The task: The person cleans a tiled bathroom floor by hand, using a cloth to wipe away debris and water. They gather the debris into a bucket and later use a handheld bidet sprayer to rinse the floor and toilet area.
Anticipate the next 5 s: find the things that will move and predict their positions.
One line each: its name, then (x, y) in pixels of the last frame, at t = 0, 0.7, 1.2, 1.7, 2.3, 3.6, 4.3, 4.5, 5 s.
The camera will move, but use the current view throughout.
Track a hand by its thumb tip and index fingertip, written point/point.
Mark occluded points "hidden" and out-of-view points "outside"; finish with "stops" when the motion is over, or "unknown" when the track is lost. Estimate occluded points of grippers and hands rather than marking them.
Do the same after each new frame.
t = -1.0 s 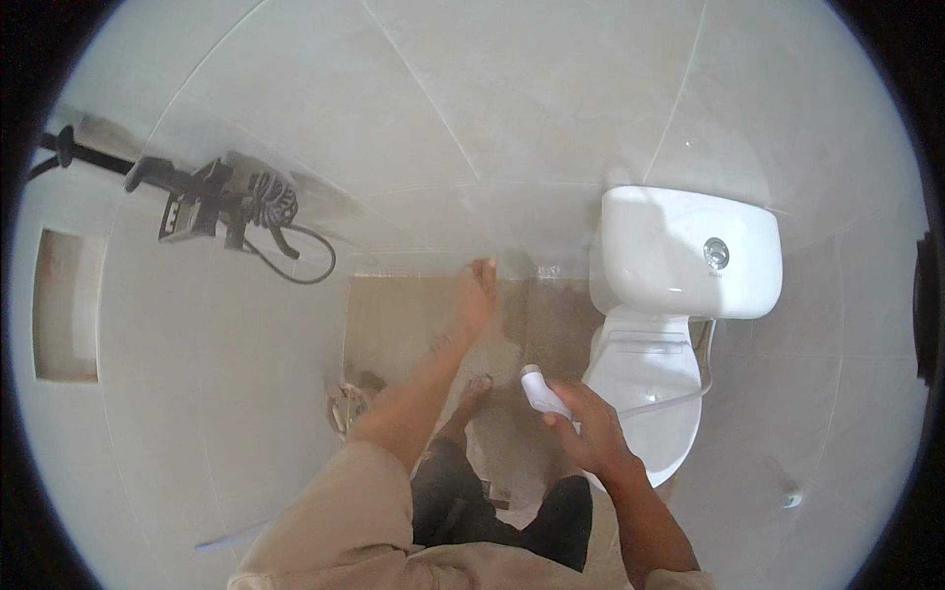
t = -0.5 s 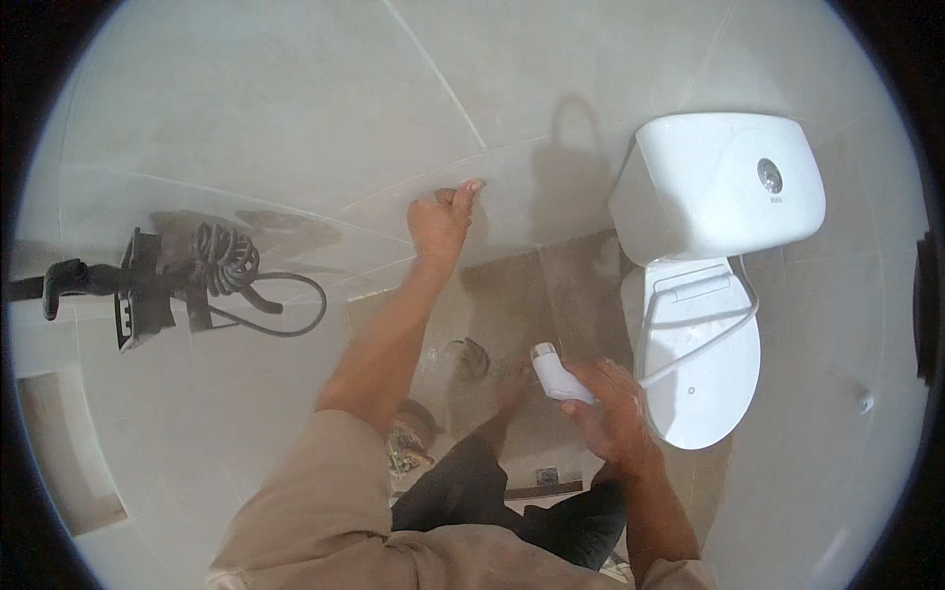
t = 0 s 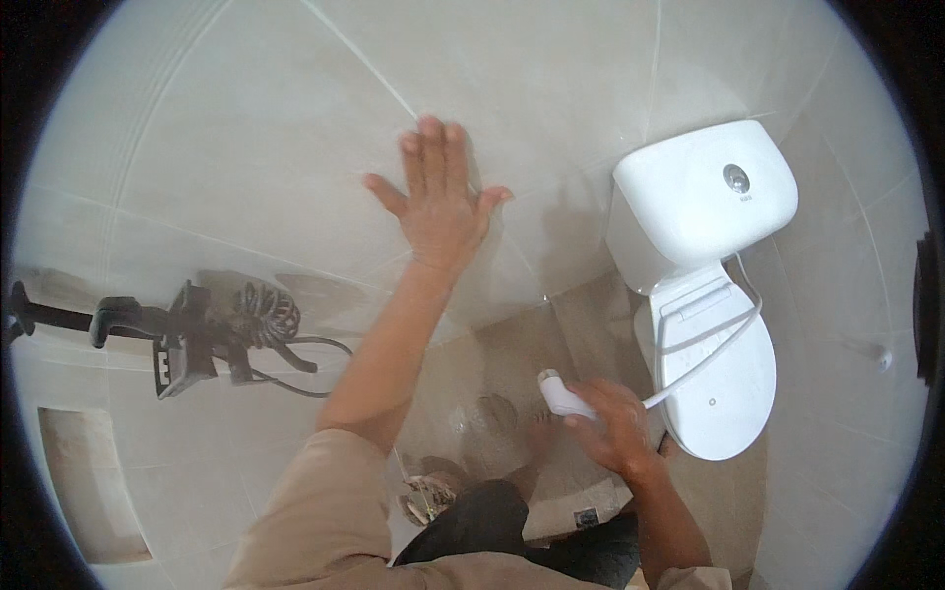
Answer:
white handheld bidet sprayer: (565, 400) (596, 400) (589, 393) (600, 364) (619, 336) (600, 388) (585, 368) (577, 374) (552, 406)
left hand: (500, 193)/(458, 137) (399, 96)/(330, 38) (484, 223)/(531, 201) (522, 216)/(569, 193) (544, 204)/(585, 178) (537, 278)/(564, 255) (556, 261)/(585, 244) (496, 249)/(514, 218) (449, 252)/(444, 224)
right hand: (571, 417)/(574, 387) (598, 423)/(603, 391) (593, 417)/(598, 383) (598, 394)/(611, 355) (612, 368)/(629, 329) (599, 412)/(610, 381) (588, 387)/(594, 356) (587, 393)/(589, 358) (567, 428)/(559, 391)

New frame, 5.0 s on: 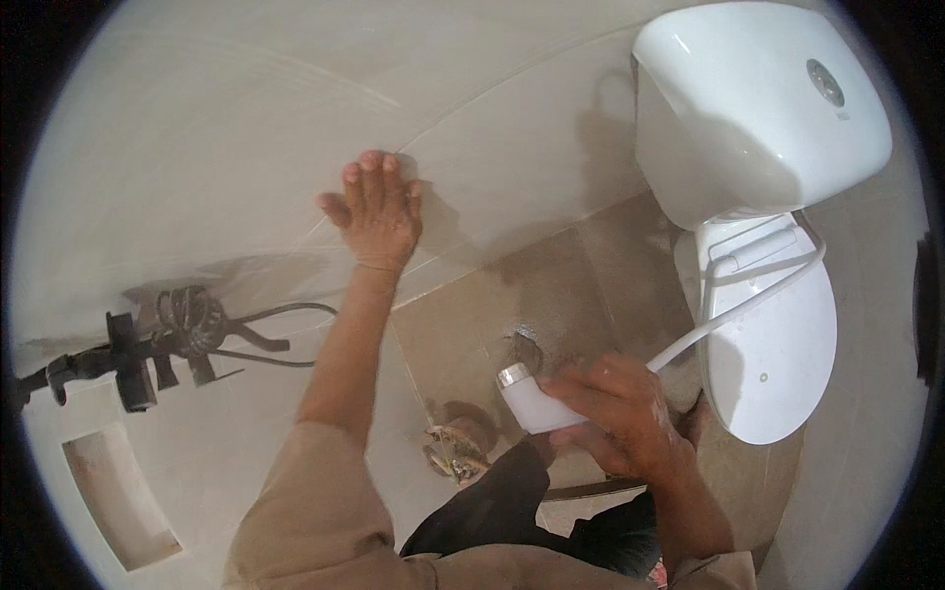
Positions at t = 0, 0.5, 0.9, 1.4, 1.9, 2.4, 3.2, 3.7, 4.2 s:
white handheld bidet sprayer: (537, 407) (529, 402) (575, 369) (591, 361) (596, 371) (591, 371) (585, 377) (580, 367) (584, 386)
left hand: (412, 186)/(388, 154) (499, 167)/(534, 132) (522, 208)/(561, 193) (565, 194)/(601, 171) (560, 208)/(589, 188) (584, 183)/(602, 154) (465, 230)/(505, 211) (516, 230)/(543, 218) (496, 247)/(514, 233)
right hand: (558, 438)/(548, 388) (548, 437)/(546, 384) (583, 394)/(590, 357) (590, 387)/(605, 357) (594, 394)/(609, 365) (592, 396)/(606, 364) (587, 401)/(600, 370) (584, 394)/(593, 363) (587, 410)/(597, 383)

